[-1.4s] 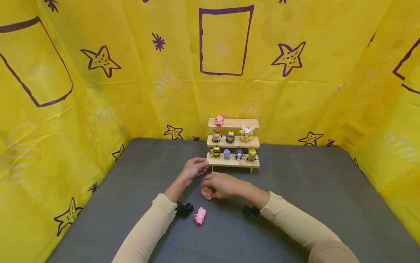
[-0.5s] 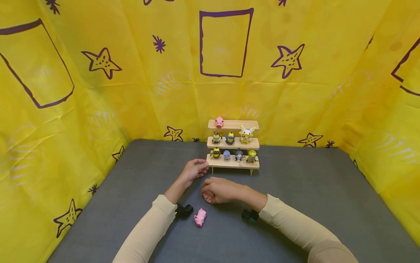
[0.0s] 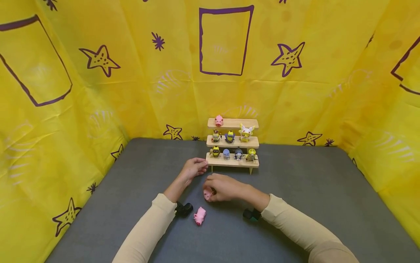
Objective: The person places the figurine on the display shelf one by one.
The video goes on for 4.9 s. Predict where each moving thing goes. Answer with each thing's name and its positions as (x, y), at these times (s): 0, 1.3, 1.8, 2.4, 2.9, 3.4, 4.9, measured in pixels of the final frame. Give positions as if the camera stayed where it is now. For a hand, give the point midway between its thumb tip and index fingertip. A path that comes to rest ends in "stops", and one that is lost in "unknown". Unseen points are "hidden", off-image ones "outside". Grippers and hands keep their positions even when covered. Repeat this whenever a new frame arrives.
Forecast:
pink pig figurine: (208, 194) (227, 162) (232, 152) (235, 139) (234, 128) (233, 120) (233, 121)
right hand: (204, 197) (222, 165) (227, 156) (230, 142) (229, 130) (228, 122) (222, 146)

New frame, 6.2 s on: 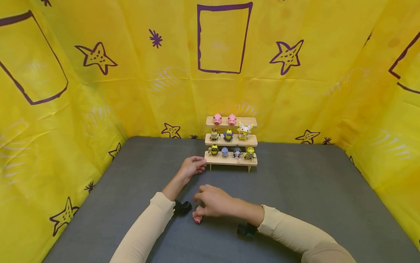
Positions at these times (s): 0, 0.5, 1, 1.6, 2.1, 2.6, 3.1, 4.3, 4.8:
pink pig figurine: (198, 216) (198, 215) (203, 216) (207, 214) (214, 197) (224, 172) (231, 153) (244, 127) (247, 116)
right hand: (192, 212) (192, 222) (199, 221) (203, 220) (210, 202) (220, 175) (227, 157) (241, 129) (244, 118)

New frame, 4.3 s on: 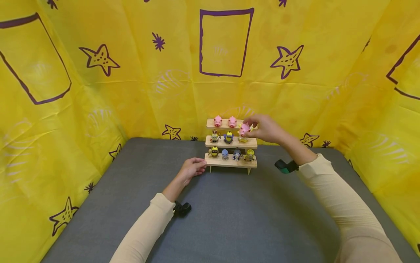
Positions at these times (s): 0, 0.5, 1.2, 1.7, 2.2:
pink pig figurine: (245, 129) (247, 118) stops
right hand: (241, 131) (244, 120) (245, 119) (247, 119) (269, 138)

